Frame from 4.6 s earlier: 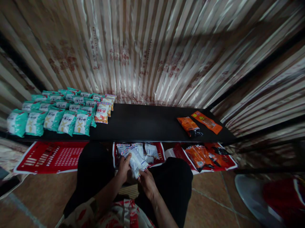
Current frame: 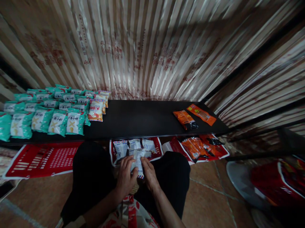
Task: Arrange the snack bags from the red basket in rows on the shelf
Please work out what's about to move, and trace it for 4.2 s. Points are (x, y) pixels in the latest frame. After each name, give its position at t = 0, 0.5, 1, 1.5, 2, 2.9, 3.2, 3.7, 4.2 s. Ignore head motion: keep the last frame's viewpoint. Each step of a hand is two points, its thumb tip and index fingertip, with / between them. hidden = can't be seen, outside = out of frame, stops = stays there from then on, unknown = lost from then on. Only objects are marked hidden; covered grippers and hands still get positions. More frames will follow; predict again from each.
cream and orange snack bag with striped edges: (137, 164) (136, 161) (133, 158) (128, 161) (125, 162) (124, 155) (120, 150) (116, 146) (110, 139)
left hand: (135, 168)/(137, 163) (136, 174)/(135, 160) (130, 166)/(130, 157) (126, 160)/(128, 156) (125, 158)/(126, 162) (121, 150)/(123, 144) (116, 143)/(119, 142) (113, 138)/(116, 139) (108, 131)/(110, 134)
right hand: (142, 158)/(140, 157) (143, 157)/(140, 155) (139, 156)/(139, 153) (134, 156)/(136, 149) (131, 156)/(129, 150) (128, 147)/(126, 149) (126, 141)/(124, 144) (121, 135)/(120, 139) (115, 135)/(112, 137)

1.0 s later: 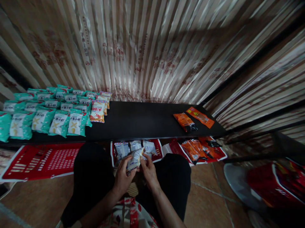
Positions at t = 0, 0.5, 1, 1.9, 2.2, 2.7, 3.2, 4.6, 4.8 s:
cream and orange snack bag with striped edges: (135, 160) (130, 163) (128, 164) (127, 157) (124, 152) (119, 148) (114, 141) (107, 130) (108, 127)
left hand: (133, 168)/(133, 159) (129, 162)/(130, 158) (128, 160)/(128, 163) (124, 151)/(125, 146) (119, 145)/(122, 144) (116, 140)/(118, 140) (111, 132)/(113, 136) (103, 130)/(104, 130) (102, 130)/(102, 128)
right hand: (141, 158)/(141, 154) (136, 158)/(138, 150) (133, 158)/(131, 152) (131, 148)/(128, 150) (129, 143)/(126, 146) (124, 137)/(122, 140) (118, 136)/(114, 138) (105, 131)/(106, 131) (105, 130)/(106, 129)

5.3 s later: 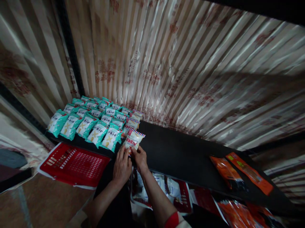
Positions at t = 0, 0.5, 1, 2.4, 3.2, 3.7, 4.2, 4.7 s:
cream and orange snack bag with striped edges: (133, 141) (127, 138) stops
cream and orange snack bag with striped edges: hidden hidden hidden hidden (143, 183) (143, 183) (144, 184) (146, 189)
left hand: (127, 158)/(129, 148) (128, 157)/(128, 146) (128, 157)/(128, 145) (142, 181)/(148, 177) (140, 196)/(142, 184) (140, 196)/(142, 184) (140, 191)/(140, 180) (145, 189)/(140, 182)
right hand: (132, 147)/(132, 146) (129, 144)/(130, 140) (129, 143)/(133, 137) (149, 176)/(144, 171) (150, 197)/(147, 187) (150, 198)/(147, 188) (148, 191)/(149, 185) (152, 189)/(151, 188)

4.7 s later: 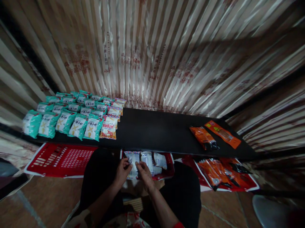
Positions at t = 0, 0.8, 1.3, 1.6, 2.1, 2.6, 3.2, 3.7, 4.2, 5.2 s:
cream and orange snack bag with striped edges: (132, 165) (135, 168) (137, 166) (138, 163) (136, 156) (136, 156) (136, 156) (140, 156) (140, 156) (135, 161)
left hand: (132, 165)/(128, 160) (136, 165)/(133, 162) (135, 160)/(134, 159) (134, 154)/(135, 156) (131, 147)/(132, 150) (131, 147)/(132, 150) (130, 147)/(132, 150) (132, 146)/(131, 148) (133, 148)/(135, 147) unknown
right hand: (137, 163)/(138, 163) (142, 172)/(142, 163) (143, 167)/(140, 160) (144, 165)/(141, 159) (141, 168)/(142, 159) (143, 166)/(141, 159) (142, 164)/(140, 158) (143, 165)/(145, 158) (144, 171)/(144, 156) (145, 160)/(144, 154)

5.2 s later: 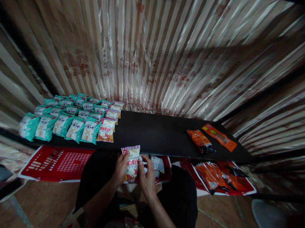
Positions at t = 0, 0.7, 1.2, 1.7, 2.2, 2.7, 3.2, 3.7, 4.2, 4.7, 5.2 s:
cream and orange snack bag with striped edges: (132, 164) (134, 160) (134, 153) (135, 148) (138, 136) (138, 126) (136, 120) (134, 115) (131, 112) (130, 111) (129, 111)
right hand: (141, 163)/(140, 157) (139, 154)/(137, 155) (142, 150)/(137, 150) (139, 151)/(137, 148) (141, 138)/(140, 136) (139, 127)/(138, 128) (137, 121)/(137, 122) (135, 117)/(134, 118) (132, 114)/(132, 115) stops

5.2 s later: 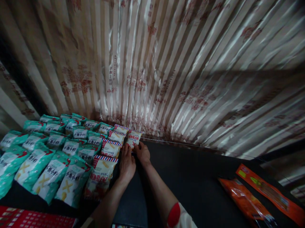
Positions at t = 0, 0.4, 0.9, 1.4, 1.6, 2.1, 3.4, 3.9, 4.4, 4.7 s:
left hand: (131, 157)/(131, 146) (130, 157)/(130, 147) (131, 159)/(133, 149) (138, 181)/(143, 170) (140, 196)/(148, 185) outside outside unknown
right hand: (136, 145)/(136, 143) (136, 146)/(137, 143) (139, 148)/(141, 145) (144, 171)/(142, 163) (147, 184)/(143, 174) outside outside outside outside outside

